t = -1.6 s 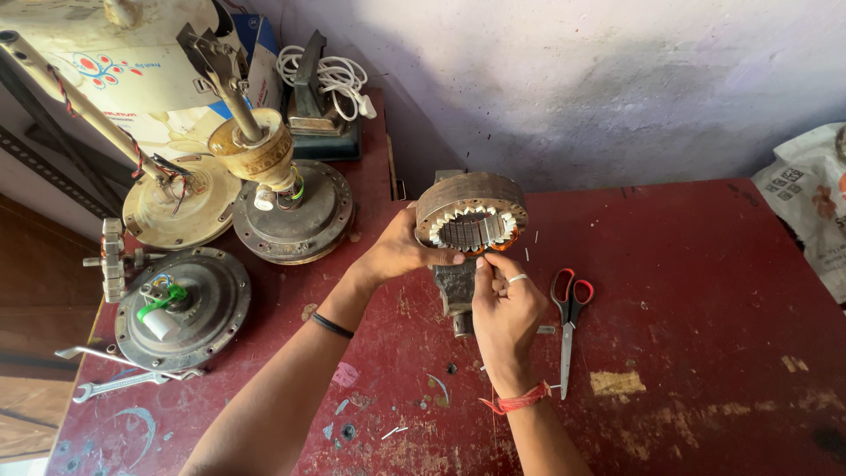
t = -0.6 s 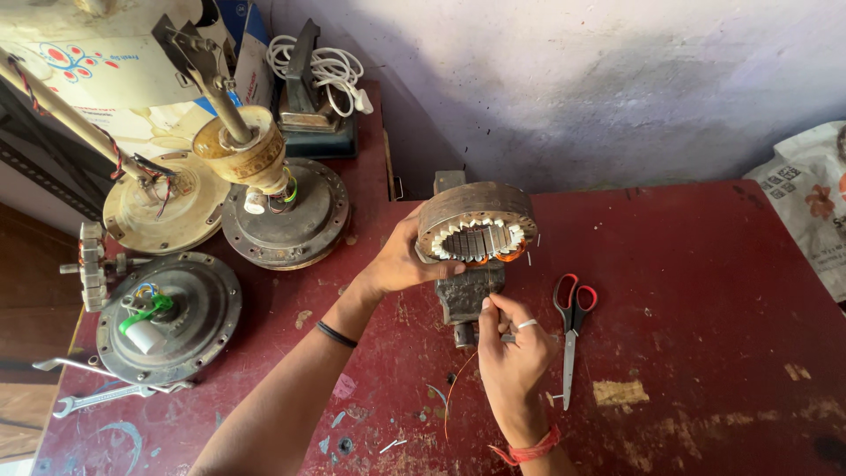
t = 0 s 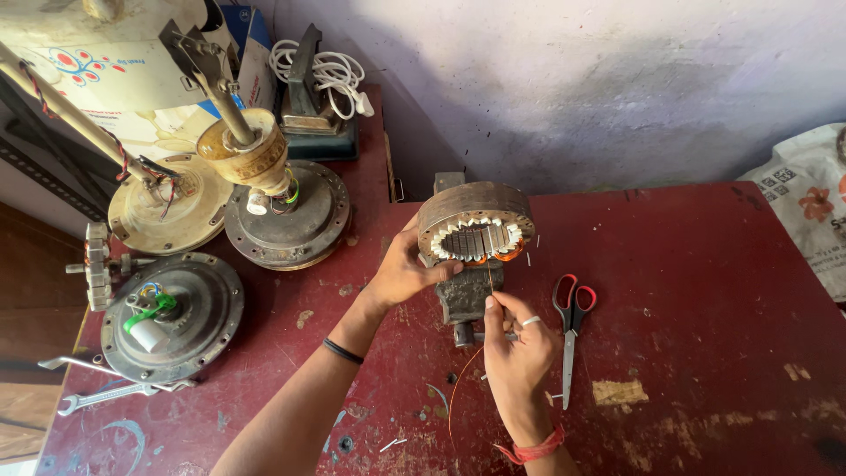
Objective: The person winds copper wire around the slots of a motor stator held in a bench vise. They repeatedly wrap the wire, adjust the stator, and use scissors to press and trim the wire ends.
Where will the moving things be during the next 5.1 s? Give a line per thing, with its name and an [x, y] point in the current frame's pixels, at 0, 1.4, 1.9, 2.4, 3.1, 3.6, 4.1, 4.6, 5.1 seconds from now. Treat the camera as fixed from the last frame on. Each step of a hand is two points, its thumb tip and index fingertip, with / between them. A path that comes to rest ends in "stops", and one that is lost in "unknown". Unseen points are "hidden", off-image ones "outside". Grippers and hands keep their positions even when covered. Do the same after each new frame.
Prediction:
red and black handled scissors: [571, 329] [571, 329] [571, 329] [571, 329] [573, 326] [667, 334] [546, 372] [519, 350] [508, 348]
thin copper wire: [471, 357] [490, 341] stops
left hand: [462, 271]/[461, 222] [467, 263]/[459, 213] [465, 257]/[456, 205] [463, 260]/[461, 214] [459, 259]/[456, 213] [467, 260]/[458, 214] [480, 263]/[469, 219] stops
right hand: [492, 302]/[496, 293] [488, 264]/[498, 199] [492, 257]/[508, 208] [489, 258]/[510, 202] [561, 368]/[576, 362] [602, 352]/[598, 350] [502, 315]/[513, 307] [497, 318]/[498, 304] [490, 311]/[491, 295]

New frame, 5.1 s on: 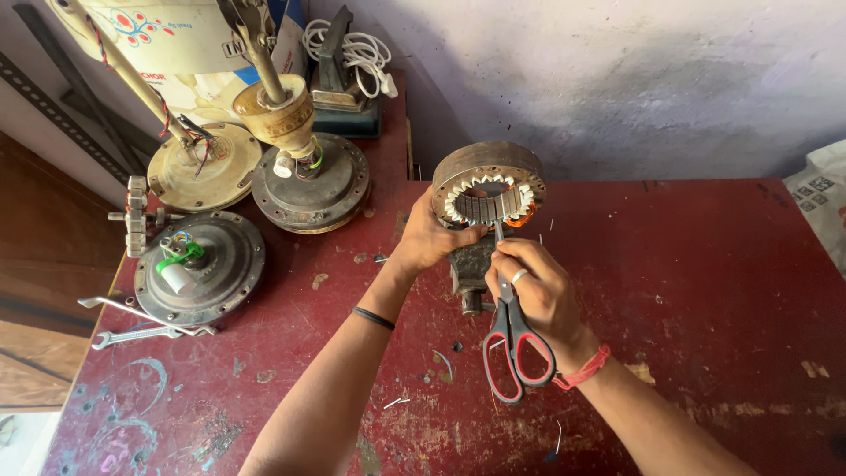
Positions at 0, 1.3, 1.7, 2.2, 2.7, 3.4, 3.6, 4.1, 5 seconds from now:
red and black handled scissors: [509, 305] [517, 301] [721, 201] [565, 112] [523, 97] [510, 110] [515, 118] [517, 119] [494, 130]
right hand: [494, 272]/[496, 256] [492, 264]/[494, 255] [666, 153]/[678, 147] [522, 141]/[524, 144] [494, 150]/[496, 157] [492, 159]/[494, 167] [495, 159]/[499, 168] [498, 159]/[505, 165] [500, 172]/[510, 180]

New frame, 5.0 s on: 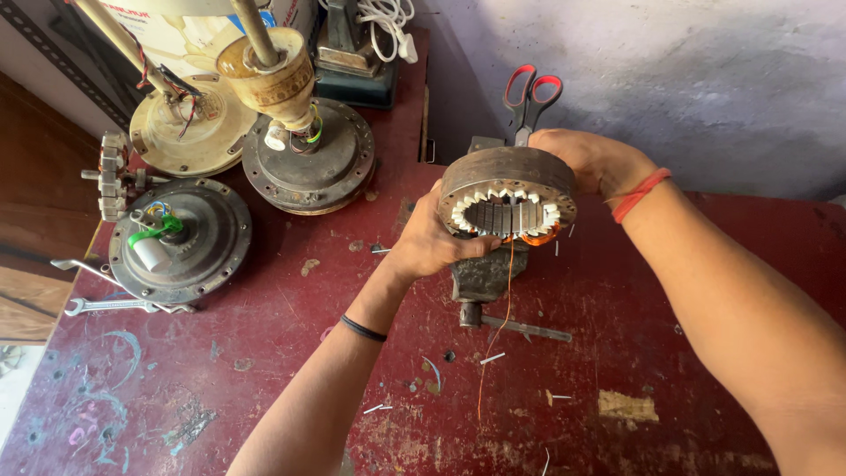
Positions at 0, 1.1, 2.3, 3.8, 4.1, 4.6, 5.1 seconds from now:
red and black handled scissors: [525, 126] [526, 87] [513, 342] [500, 345] [493, 342] [507, 342] [511, 343]
left hand: [496, 248]/[487, 179] [491, 248]/[491, 194] [491, 241]/[488, 194] [489, 242]/[482, 193] [491, 245]/[490, 199] [490, 244]/[484, 197] [479, 252]/[482, 201]
right hand: [524, 171]/[534, 182] [518, 110]/[522, 118] [504, 284]/[498, 266] [481, 288]/[490, 269] [482, 290]/[489, 270] [494, 292]/[496, 269] [493, 285]/[496, 266]

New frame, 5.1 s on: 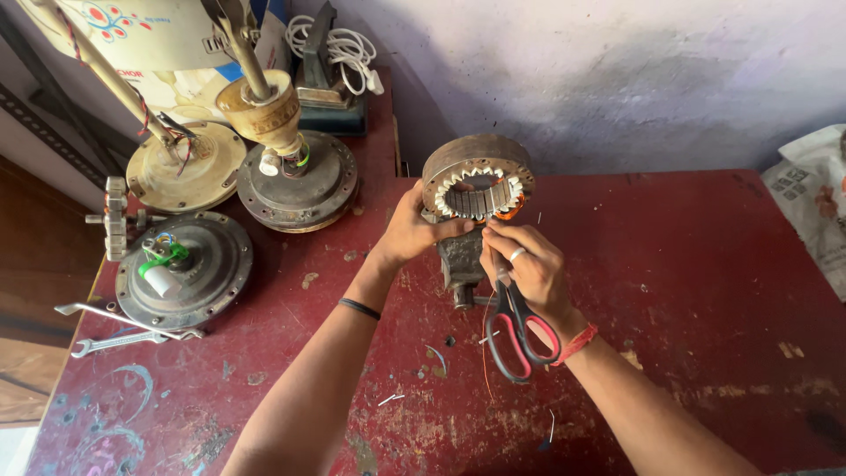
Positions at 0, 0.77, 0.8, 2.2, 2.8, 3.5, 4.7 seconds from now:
red and black handled scissors: [509, 294] [476, 300] [474, 300] [608, 279] [534, 117] [511, 112] [506, 117]
right hand: [486, 249]/[487, 231] [456, 243]/[461, 231] [456, 243]/[461, 230] [561, 217]/[571, 208] [506, 148]/[508, 133] [492, 154]/[491, 134] [490, 152]/[487, 139]

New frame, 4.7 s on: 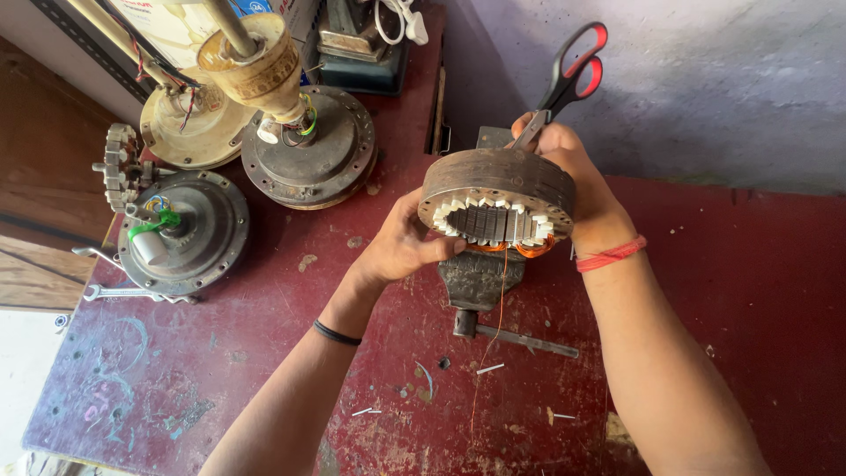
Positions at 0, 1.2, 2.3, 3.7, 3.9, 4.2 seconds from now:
red and black handled scissors: [547, 112] [644, 358] [578, 348] [580, 358] stops
thin copper wire: [494, 337] [494, 337] [494, 337] [503, 260] [507, 268] [504, 308]
left hand: [462, 247]/[471, 188] outside outside [476, 264]/[483, 205] stops
right hand: [521, 154]/[521, 135] [611, 373]/[612, 362] [583, 365]/[588, 370] [492, 272]/[504, 267] [494, 273]/[505, 271] [500, 314]/[499, 319]

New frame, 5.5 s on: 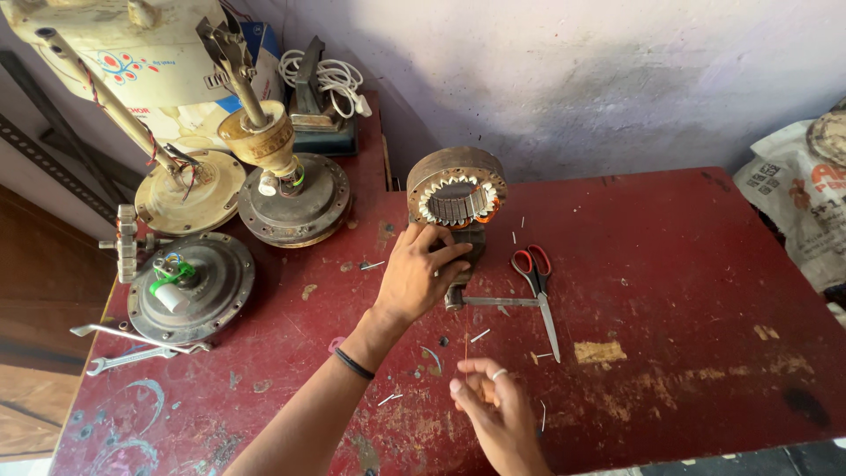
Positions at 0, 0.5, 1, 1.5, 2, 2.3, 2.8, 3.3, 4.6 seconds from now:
thin copper wire: [467, 317] [481, 302] [495, 231] [484, 267] [477, 270] [476, 276] [473, 275] [484, 276] [483, 272]
left hand: [466, 267]/[470, 247] [466, 261]/[463, 250] [440, 243]/[405, 214] [450, 237]/[433, 178] [449, 228]/[443, 181] [431, 219]/[445, 184] [446, 229]/[451, 198] [451, 233]/[448, 191] [451, 239]/[455, 200]
right hand: [455, 382]/[460, 365] [494, 329]/[485, 331] [489, 212]/[496, 226] [474, 195]/[479, 206] [460, 218]/[469, 209] [459, 214]/[467, 210] [453, 221]/[463, 201] [464, 239]/[476, 236] [481, 245]/[486, 240]

